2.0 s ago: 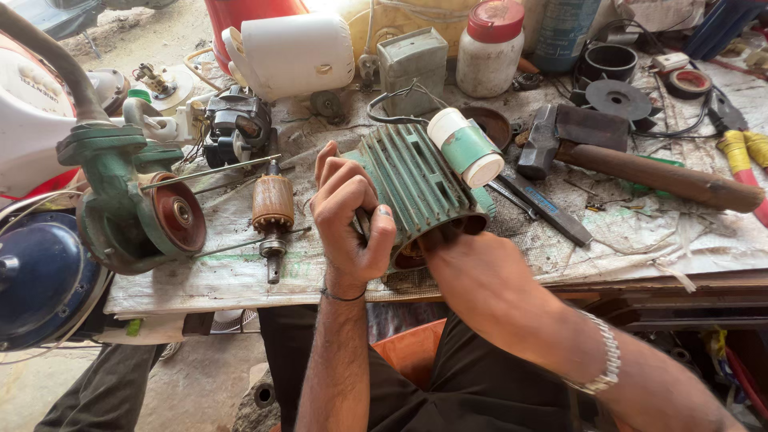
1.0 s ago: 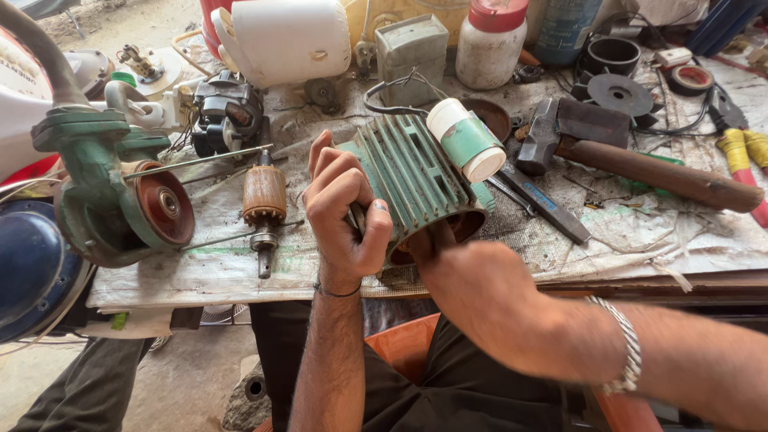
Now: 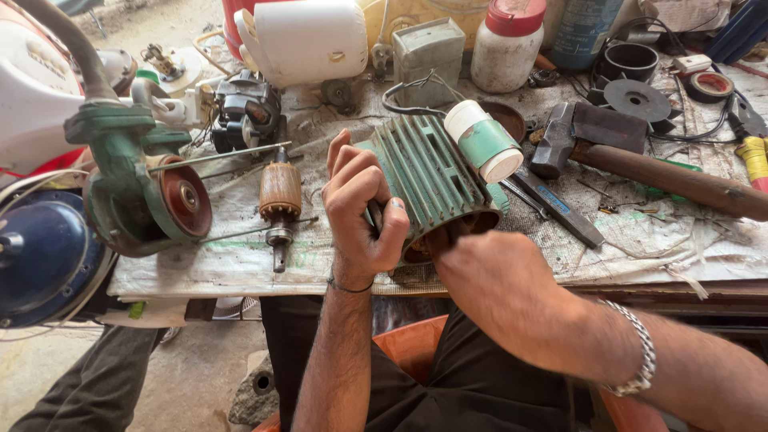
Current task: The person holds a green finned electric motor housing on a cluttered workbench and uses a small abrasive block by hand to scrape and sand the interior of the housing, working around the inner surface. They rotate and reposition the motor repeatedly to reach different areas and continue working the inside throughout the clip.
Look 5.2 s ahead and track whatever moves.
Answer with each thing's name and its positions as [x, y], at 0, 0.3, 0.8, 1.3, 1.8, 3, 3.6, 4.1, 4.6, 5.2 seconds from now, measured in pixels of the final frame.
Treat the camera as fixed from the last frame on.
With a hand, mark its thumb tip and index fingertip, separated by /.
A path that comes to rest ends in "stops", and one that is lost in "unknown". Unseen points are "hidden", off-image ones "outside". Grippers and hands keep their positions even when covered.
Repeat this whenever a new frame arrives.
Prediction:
dark brown folded abrasive piece: hidden hidden hidden [437, 240] [466, 237] [595, 211] [578, 201] [613, 261] [498, 245] [499, 261]
right hand: [471, 281]/[473, 273] [457, 272]/[450, 261] [452, 261]/[434, 235] [476, 274]/[443, 215] [497, 270]/[486, 230] [624, 231]/[614, 190] [603, 226]/[595, 181] [607, 224]/[584, 192] [547, 288]/[514, 243] [550, 304]/[519, 254]

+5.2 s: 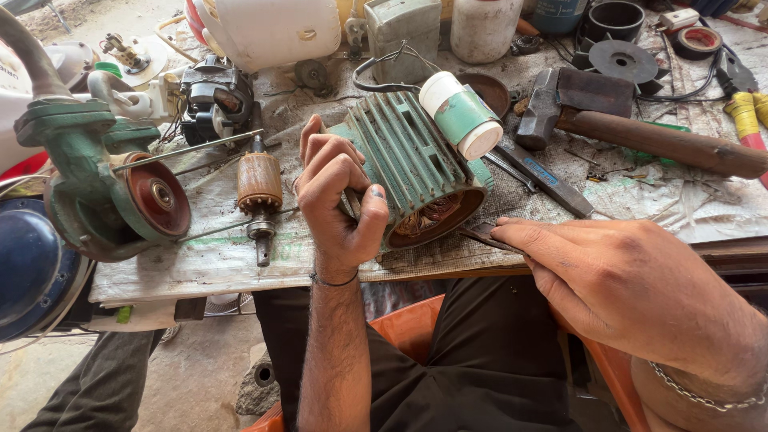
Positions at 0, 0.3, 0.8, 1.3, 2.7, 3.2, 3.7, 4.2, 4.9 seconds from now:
dark brown folded abrasive piece: [490, 238] [490, 236] [496, 236] [499, 234] [498, 233] [499, 232] [508, 215] [516, 198] [515, 197]
right hand: [542, 277]/[510, 229] [545, 278]/[514, 231] [552, 270]/[516, 227] [552, 265]/[517, 224] [550, 263]/[518, 221] [550, 263]/[519, 224] [554, 248]/[530, 206] [544, 227]/[533, 193] [543, 224]/[534, 191]

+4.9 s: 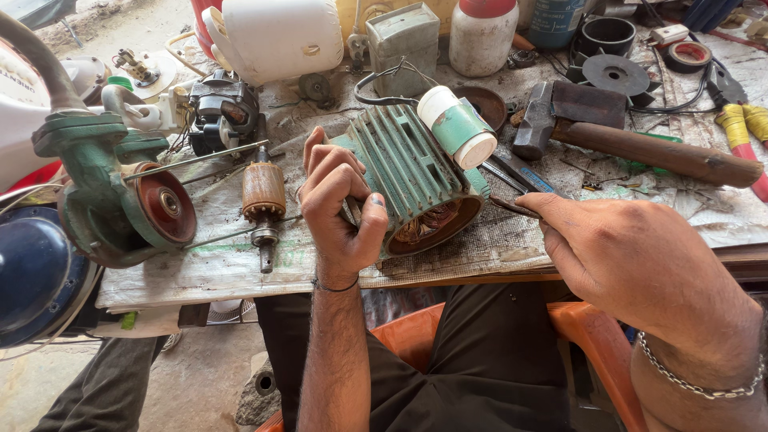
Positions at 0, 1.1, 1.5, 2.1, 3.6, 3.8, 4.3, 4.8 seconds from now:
dark brown folded abrasive piece: [514, 206] [513, 206] [514, 206] [513, 211] [513, 237] [531, 226] [540, 199] [503, 176]
right hand: [542, 233]/[532, 200] [542, 235]/[532, 202] [543, 236]/[534, 201] [547, 241]/[535, 208] [566, 290]/[511, 226] [583, 268]/[530, 212] [556, 256]/[546, 192] [463, 230]/[497, 179]

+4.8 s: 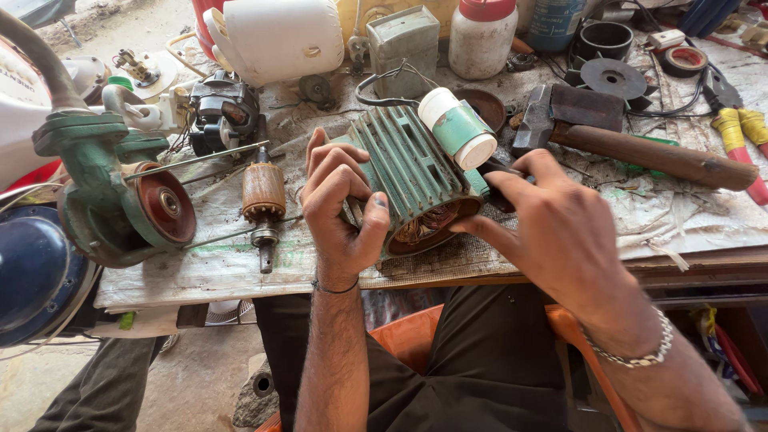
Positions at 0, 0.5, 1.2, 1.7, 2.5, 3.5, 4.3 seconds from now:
green finned motor housing with capacitor: [408, 174] [407, 174] [393, 190] [381, 174] [371, 185] [383, 185] [373, 187]
dark brown folded abrasive piece: [502, 178] [497, 179] hidden hidden [462, 213] [435, 227] [406, 236]
left hand: [380, 197]/[362, 204] [316, 130]/[326, 124] [292, 128]/[296, 117] [284, 91]/[341, 116] [337, 275]/[269, 134] [390, 222]/[286, 140] [373, 232]/[281, 140]
right hand: [462, 231]/[496, 181] [465, 207]/[493, 188] [446, 213]/[460, 206] [430, 201]/[448, 201] [438, 224]/[453, 205] [428, 253]/[423, 220] [414, 264]/[410, 242]

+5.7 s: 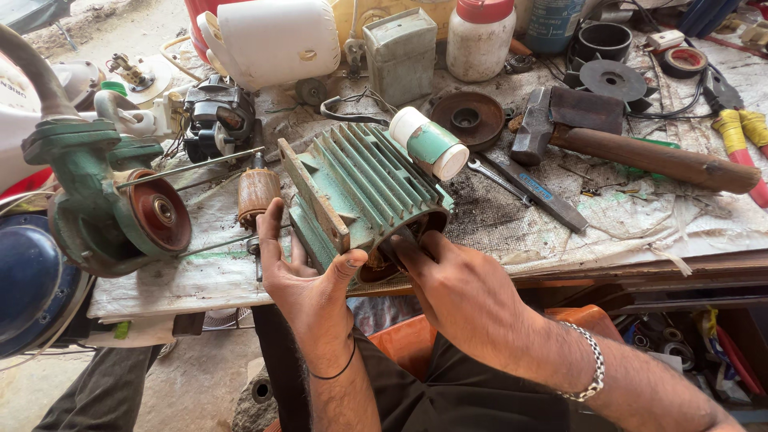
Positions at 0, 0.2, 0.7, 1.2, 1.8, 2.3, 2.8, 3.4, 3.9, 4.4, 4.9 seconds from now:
left hand: [362, 257]/[284, 201] [359, 262]/[281, 200] [355, 253]/[288, 206] [353, 255]/[290, 208] [355, 252]/[299, 212] stops
right hand: [417, 277]/[404, 241] [410, 277]/[399, 243] [411, 277]/[400, 241] [413, 277]/[402, 241] [413, 277]/[403, 243] [411, 276]/[402, 245] [414, 278]/[401, 240] [426, 288]/[416, 253] [424, 286]/[419, 263] [430, 283]/[421, 257] [430, 282]/[421, 255]

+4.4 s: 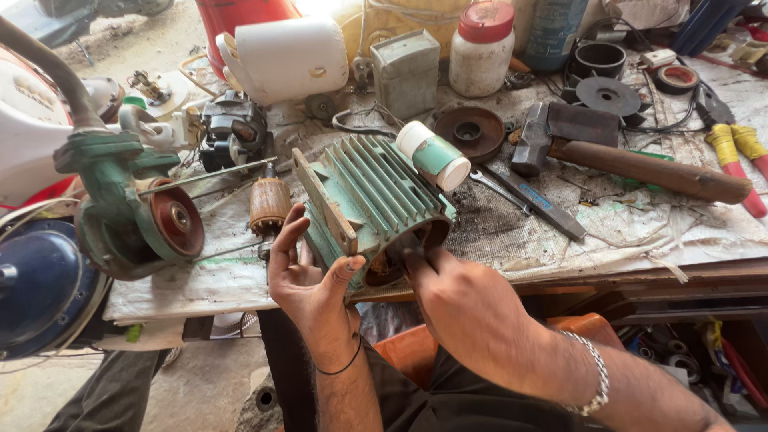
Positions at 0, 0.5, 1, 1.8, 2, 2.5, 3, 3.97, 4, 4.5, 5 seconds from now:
right hand: [434, 292]/[425, 266] [434, 291]/[425, 264] [441, 293]/[427, 266] [410, 272]/[406, 250] [408, 266]/[409, 256] [412, 272]/[419, 266] [410, 264]/[408, 257] [438, 290]/[427, 264] [443, 293]/[430, 266] [422, 278]/[428, 271] [430, 281]/[434, 273]

